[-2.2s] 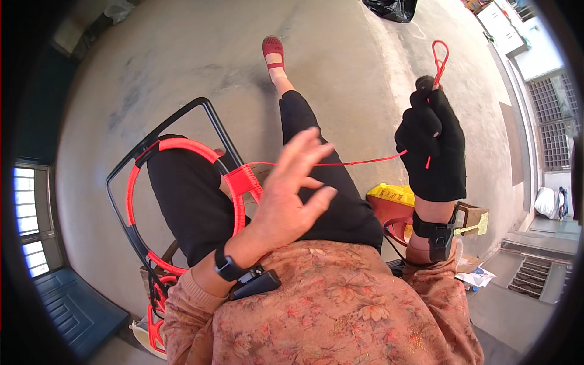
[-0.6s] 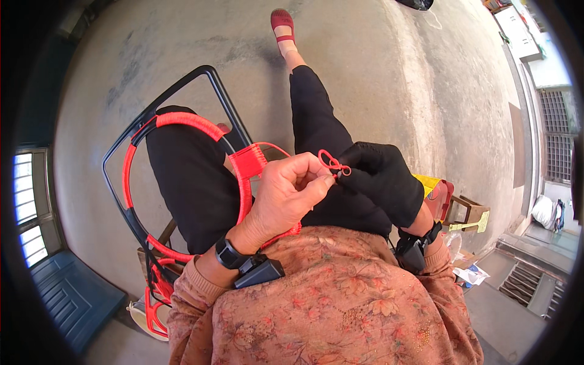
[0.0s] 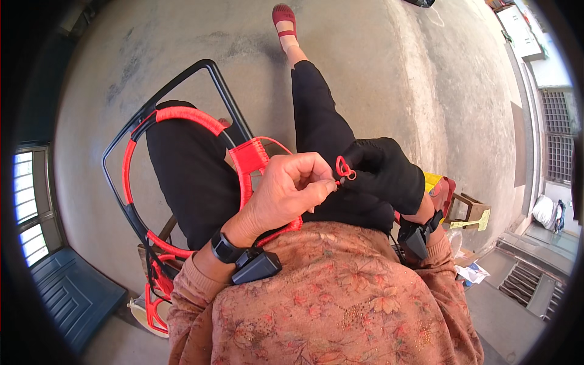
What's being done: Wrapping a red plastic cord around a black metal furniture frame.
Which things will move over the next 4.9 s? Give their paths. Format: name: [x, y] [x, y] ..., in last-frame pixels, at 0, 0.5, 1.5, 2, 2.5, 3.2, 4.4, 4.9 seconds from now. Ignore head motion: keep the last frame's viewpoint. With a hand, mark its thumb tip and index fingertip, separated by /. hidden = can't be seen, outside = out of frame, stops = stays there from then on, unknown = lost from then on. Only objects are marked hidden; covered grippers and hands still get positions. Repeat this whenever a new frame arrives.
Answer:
red plastic cord strand: [343, 170] [344, 174] [325, 159] [323, 158] [321, 156] [325, 155] [308, 164] [306, 163]
left hand: [329, 183]/[328, 185] [332, 189]/[327, 193] [321, 176]/[319, 174] [315, 177]/[313, 176] [313, 174]/[312, 173] [315, 174]/[312, 174] [305, 165]/[306, 162] [304, 164]/[302, 161]
right hand: [343, 179]/[340, 173] [341, 188]/[341, 180] [337, 174]/[337, 171] [333, 177]/[335, 173] [329, 174]/[330, 170] [330, 176]/[331, 170] [324, 168]/[321, 161] [327, 162]/[320, 153]

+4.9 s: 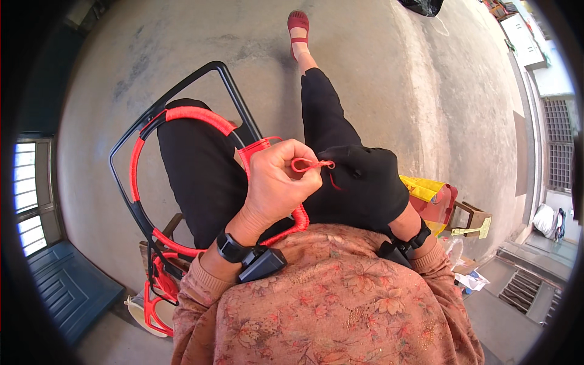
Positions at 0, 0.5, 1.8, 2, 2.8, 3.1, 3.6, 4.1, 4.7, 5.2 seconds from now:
red plastic cord strand: [316, 165] [328, 155] [322, 147] [317, 147] [316, 142] [317, 160] [314, 170] [314, 176] [307, 148] [352, 127]
left hand: [313, 166]/[312, 163] [315, 167]/[312, 164] [300, 172]/[299, 171] [304, 167]/[302, 160] [290, 149]/[308, 140] [315, 169]/[317, 161] [307, 161]/[309, 157] [297, 171]/[308, 170] [301, 148]/[307, 144] [242, 147]/[229, 132]
right hand: [336, 164]/[330, 156] [336, 160]/[332, 157] [323, 160]/[317, 152] [320, 156]/[315, 153] [327, 153]/[321, 134] [326, 162]/[321, 130] [324, 162]/[310, 154] [315, 165]/[303, 158] [312, 161]/[307, 152] [418, 107]/[413, 102]

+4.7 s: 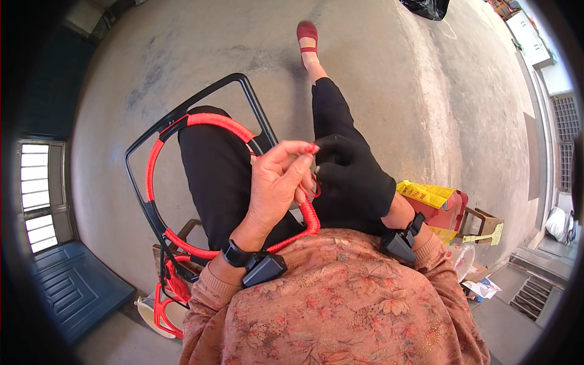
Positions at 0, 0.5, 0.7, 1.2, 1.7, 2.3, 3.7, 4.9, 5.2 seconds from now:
red plastic cord strand: [314, 155] [357, 133] [371, 140] [337, 140] [285, 141] [317, 133] [303, 131] [327, 137] [333, 131]
left hand: [308, 155]/[314, 151] [252, 154]/[240, 140] [255, 154]/[260, 151] [262, 158]/[274, 156] [268, 160]/[276, 158] [261, 156]/[270, 149] [273, 161]/[281, 160] [264, 154]/[271, 154] [272, 156]/[278, 160]
right hand: [320, 168]/[315, 159] [424, 113]/[418, 108] [455, 119]/[453, 119] [381, 101]/[381, 94] [316, 137]/[314, 138] [367, 131]/[355, 122] [291, 146]/[286, 133] [372, 109]/[374, 114] [366, 123]/[366, 125]

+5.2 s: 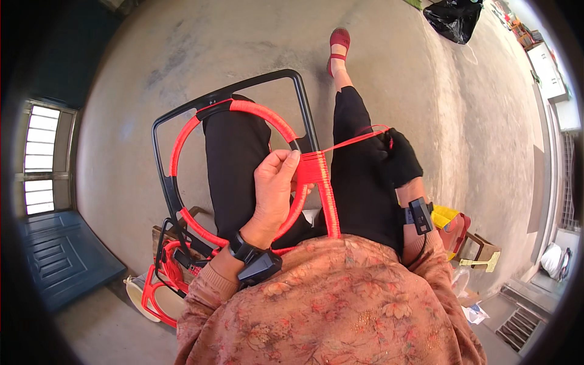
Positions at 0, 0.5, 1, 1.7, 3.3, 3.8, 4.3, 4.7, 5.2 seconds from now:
black metal frame with red-wrapped ring: [239, 166] [241, 167] [255, 166] [248, 167] [241, 169] stops
red plastic cord strand: [358, 139] [370, 156] [349, 155] [349, 155] [362, 136] [274, 166] [282, 165] [317, 142] [339, 160]
left hand: [295, 154]/[300, 159] [286, 154]/[291, 159] [273, 140]/[284, 145] [273, 142]/[282, 147] [293, 155]/[301, 152] [291, 157]/[303, 151] [299, 161]/[317, 160] [294, 155]/[311, 153] [309, 160]/[308, 158]
right hand: [386, 136]/[385, 138] [416, 160]/[415, 164] [459, 229]/[458, 229] [451, 234]/[449, 235] [396, 99]/[390, 99] [332, 153]/[322, 142] [324, 156]/[316, 147] [339, 151]/[332, 143] [374, 156]/[370, 161]

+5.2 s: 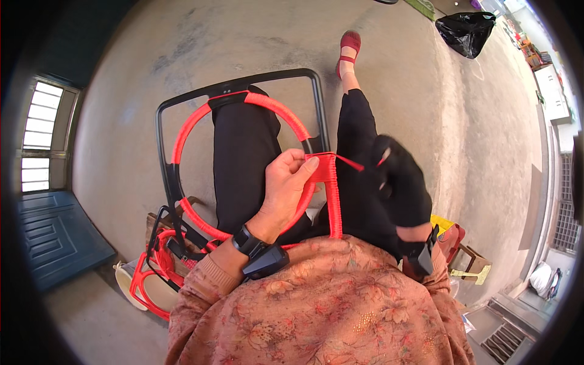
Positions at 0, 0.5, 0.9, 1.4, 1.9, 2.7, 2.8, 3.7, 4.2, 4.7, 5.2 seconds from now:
red plastic cord strand: [349, 162] [377, 140] [335, 155] [333, 150] [344, 143] [332, 143] [315, 148] [316, 136] [316, 133] [328, 145] [337, 155]
left hand: [316, 159]/[314, 158] [299, 148]/[310, 153] [301, 150]/[317, 154] [303, 150]/[303, 153] [299, 147]/[303, 148] [306, 156]/[304, 155] [308, 164]/[299, 152] [314, 146]/[325, 142] [313, 145]/[328, 142] [321, 151]/[325, 148] [307, 147]/[313, 155]
right hand: [382, 161]/[378, 165] [411, 143]/[410, 139] [327, 164]/[324, 159] [331, 144]/[313, 139] [350, 146]/[338, 147] [345, 139]/[341, 134] [333, 145]/[329, 138] [330, 141]/[327, 144] [348, 142]/[344, 131] [348, 149]/[347, 150] [345, 137]/[340, 144]

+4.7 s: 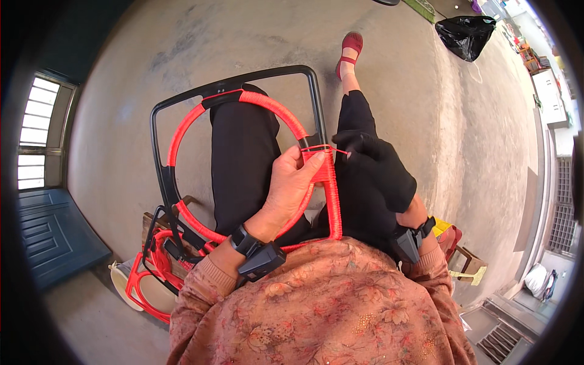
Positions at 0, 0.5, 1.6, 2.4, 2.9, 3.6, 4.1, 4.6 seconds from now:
black metal frame with red-wrapped ring: [240, 160] [243, 163] [245, 163] [263, 156] [263, 157] [250, 157] stops
red plastic cord strand: [328, 148] [337, 157] hidden [349, 152] stops
red and yellow bag: [446, 236] [446, 236] [446, 236] [420, 240] [420, 240] [402, 235] stops
bundle of red plastic cords: hidden hidden hidden hidden [413, 238] [394, 232] [402, 235] [412, 234]
left hand: [321, 153]/[325, 150] [307, 149]/[313, 157] [334, 157]/[334, 165] [305, 136]/[312, 151] [308, 135]/[311, 150] [289, 132]/[295, 143] [295, 134]/[298, 145] [289, 133]/[295, 142]
right hand: [349, 152]/[347, 153] [345, 139]/[341, 147] [354, 141]/[351, 148] [406, 240]/[411, 245] [397, 216]/[401, 214] [400, 229]/[407, 224] [412, 240]/[415, 238] [401, 228]/[404, 224]

